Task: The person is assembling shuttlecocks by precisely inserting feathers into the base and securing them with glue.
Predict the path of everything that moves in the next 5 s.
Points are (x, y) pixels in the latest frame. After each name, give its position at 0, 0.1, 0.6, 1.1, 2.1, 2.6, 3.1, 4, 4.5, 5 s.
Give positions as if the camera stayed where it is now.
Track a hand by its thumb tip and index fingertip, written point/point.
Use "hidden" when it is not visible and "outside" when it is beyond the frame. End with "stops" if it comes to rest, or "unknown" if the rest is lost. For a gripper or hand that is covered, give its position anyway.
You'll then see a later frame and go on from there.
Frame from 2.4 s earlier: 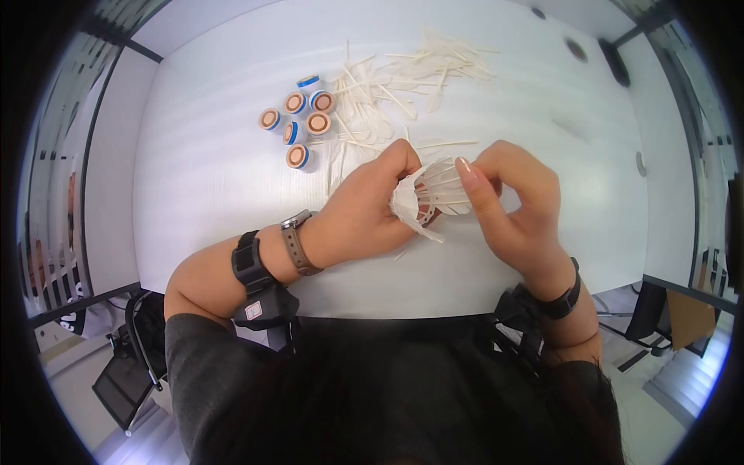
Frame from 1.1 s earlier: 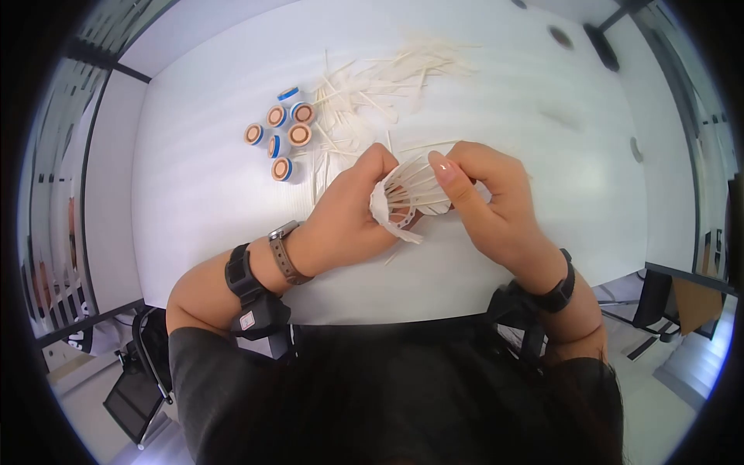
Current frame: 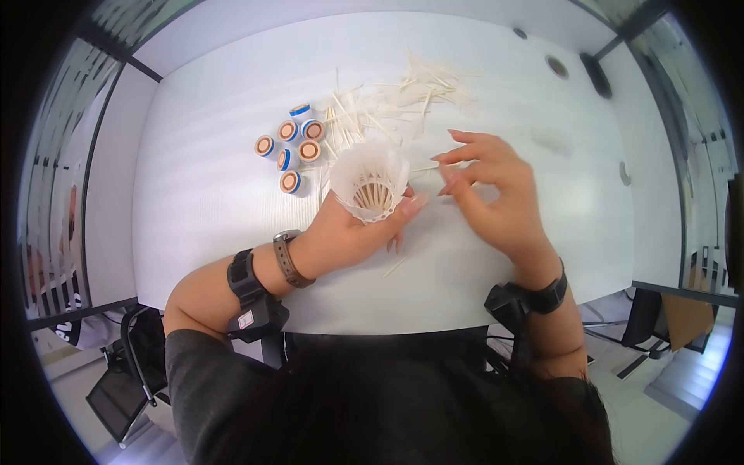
partly assembled white shuttlecock: (370, 183) (370, 183) (412, 229) (386, 194) (388, 210) (391, 235) (375, 204) (366, 162) (389, 212) (400, 216)
white feather: hidden hidden hidden (430, 165) (423, 187) (443, 211) (431, 184) (456, 169) (475, 175) (455, 192)
left hand: (414, 203)/(407, 201) (414, 205)/(408, 199) (419, 250)/(416, 225) (411, 215)/(391, 170) (411, 214)/(406, 191) (407, 235)/(417, 213) (415, 227)/(403, 165) (393, 193)/(371, 140) (405, 216)/(390, 179) (407, 219)/(400, 183)
right hand: (449, 177)/(454, 190) (439, 189)/(441, 195) (440, 176)/(431, 154) (447, 168)/(444, 154) (439, 192)/(432, 174) (443, 183)/(432, 179) (450, 181)/(438, 171) (454, 182)/(444, 183) (468, 182)/(464, 170) (445, 202)/(433, 183)

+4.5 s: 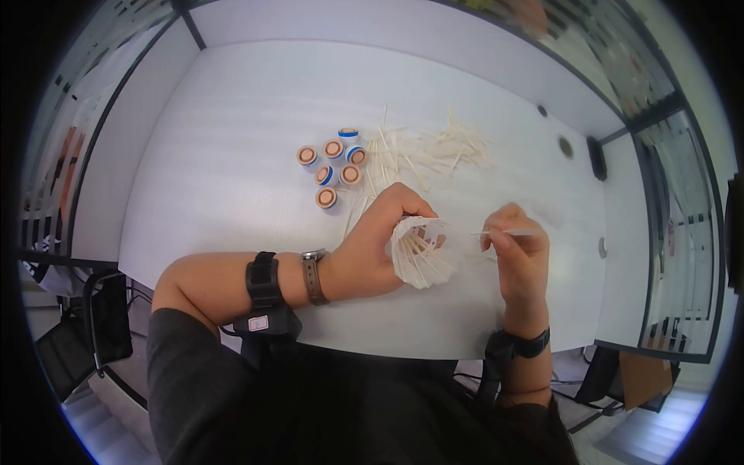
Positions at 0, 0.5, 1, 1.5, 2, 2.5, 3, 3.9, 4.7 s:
partly assembled white shuttlecock: (422, 249) (430, 254) (436, 241) (439, 252) (438, 248) (439, 247) (438, 247) (439, 255) (442, 254)
white feather: (498, 234) (478, 243) (470, 239) (481, 250) (483, 247) (482, 245) (469, 242) stops
left hand: (432, 255)/(432, 222) (435, 257)/(436, 227) (426, 250)/(433, 217) (424, 255)/(438, 232) (421, 258)/(437, 231) (421, 258)/(444, 225) (420, 257)/(444, 226) (424, 261)/(435, 240) (426, 263)/(434, 240)
right hand: (490, 238)/(490, 228) (467, 250)/(464, 233) (467, 242)/(462, 228) (468, 250)/(464, 242) (468, 246)/(464, 235) (469, 243)/(459, 238) (468, 246)/(462, 237) (468, 248)/(456, 248) (471, 250)/(463, 251)

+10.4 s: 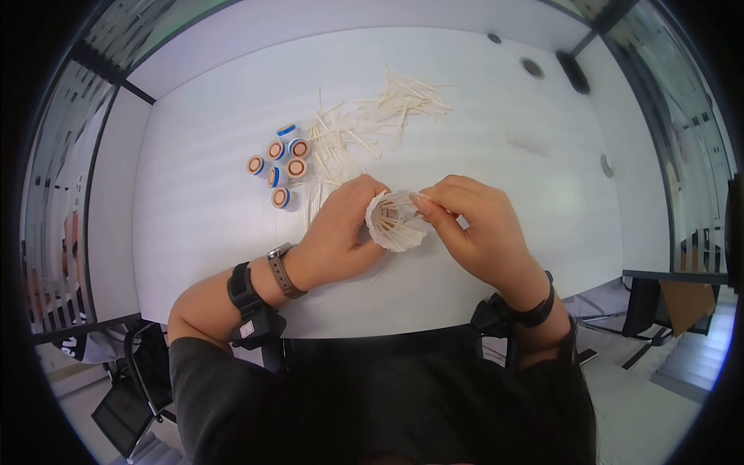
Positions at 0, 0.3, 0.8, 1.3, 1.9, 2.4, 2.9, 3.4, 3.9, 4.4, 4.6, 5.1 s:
partly assembled white shuttlecock: (396, 220) (396, 220) (395, 220) (395, 221) (396, 225) (395, 217) (401, 208) (404, 206) (402, 209) (387, 216) (334, 163) (318, 159)
left hand: (392, 237)/(390, 206) (386, 233)/(392, 206) (385, 232)/(391, 209) (387, 232)/(393, 208) (391, 234)/(392, 207) (386, 233)/(393, 205) (386, 229)/(390, 201) (387, 229)/(390, 200) (385, 231)/(384, 199) (376, 235)/(377, 201) (354, 197)/(360, 172) (348, 184)/(355, 167)
right hand: (423, 206)/(424, 205) (423, 206)/(424, 206) (421, 208)/(423, 206) (420, 208)/(423, 209) (415, 212)/(417, 216) (413, 206)/(417, 209) (416, 195)/(418, 204) (416, 193)/(419, 205) (437, 167)/(434, 174) (394, 260)/(374, 242) (390, 273)/(364, 241) (404, 211)/(420, 164)

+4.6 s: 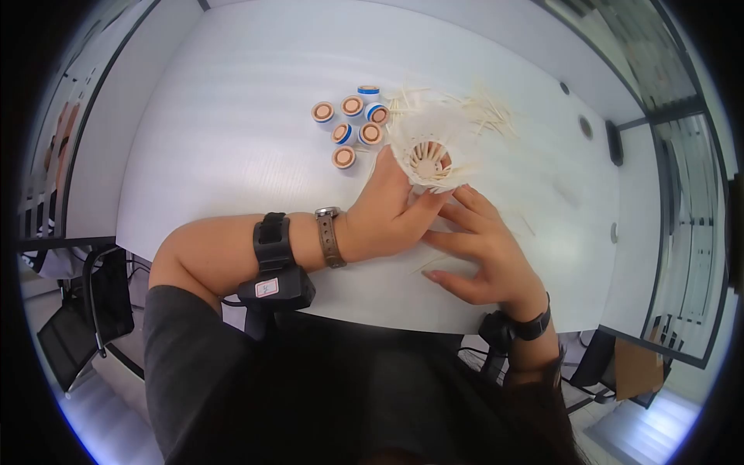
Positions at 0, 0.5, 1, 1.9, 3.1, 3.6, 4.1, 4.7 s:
partly assembled white shuttlecock: (432, 149) (416, 137) (420, 139) (436, 151) (444, 163) (448, 168) (445, 169) (448, 189)
white feather: hidden hidden hidden hidden hidden (501, 174) (488, 213) (491, 208)
left hand: (444, 190)/(452, 168) (439, 175)/(448, 160) (447, 191)/(453, 160) (449, 204)/(460, 153) (453, 214)/(465, 173) (453, 211)/(452, 155) (464, 222)/(452, 179) (447, 229)/(459, 199)
right hand: (438, 272)/(426, 234) (465, 216)/(491, 179) (486, 207)/(490, 200) (470, 205)/(480, 171) (487, 175)/(509, 144) (526, 173)/(512, 181) (515, 182)/(501, 212) (485, 207)/(482, 206)

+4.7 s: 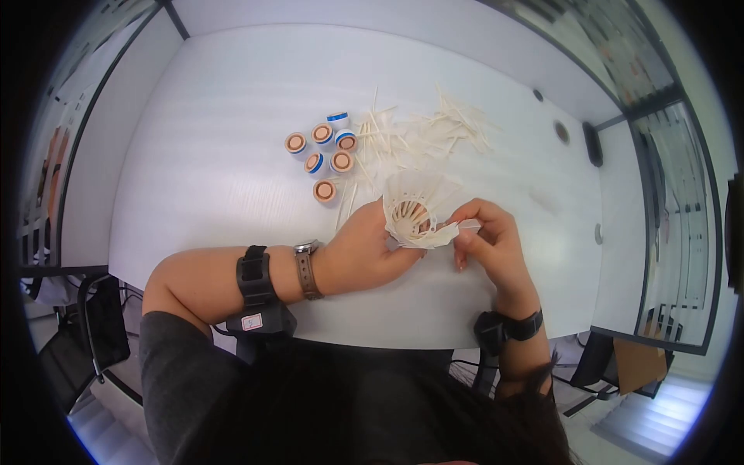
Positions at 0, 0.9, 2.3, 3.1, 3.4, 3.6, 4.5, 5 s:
partly assembled white shuttlecock: (418, 210) (425, 219) (412, 227) (408, 216) (416, 209) (421, 198) (441, 235) (442, 235)
white feather: (463, 226) (455, 222) (463, 226) (465, 229) (466, 228) (478, 217) (484, 228) (481, 232)
left hand: (420, 250)/(431, 219) (420, 245)/(437, 203) (426, 256)/(437, 226) (419, 252)/(434, 228) (428, 255)/(439, 225) (435, 252)/(437, 196) (418, 244)/(448, 207) (417, 240)/(448, 209)
right hand: (456, 226)/(453, 225) (466, 206)/(464, 219) (456, 229)/(449, 243) (477, 222)/(468, 235) (454, 225)/(454, 228) (474, 211)/(473, 214) (497, 226)/(497, 228) (484, 232)/(488, 234)

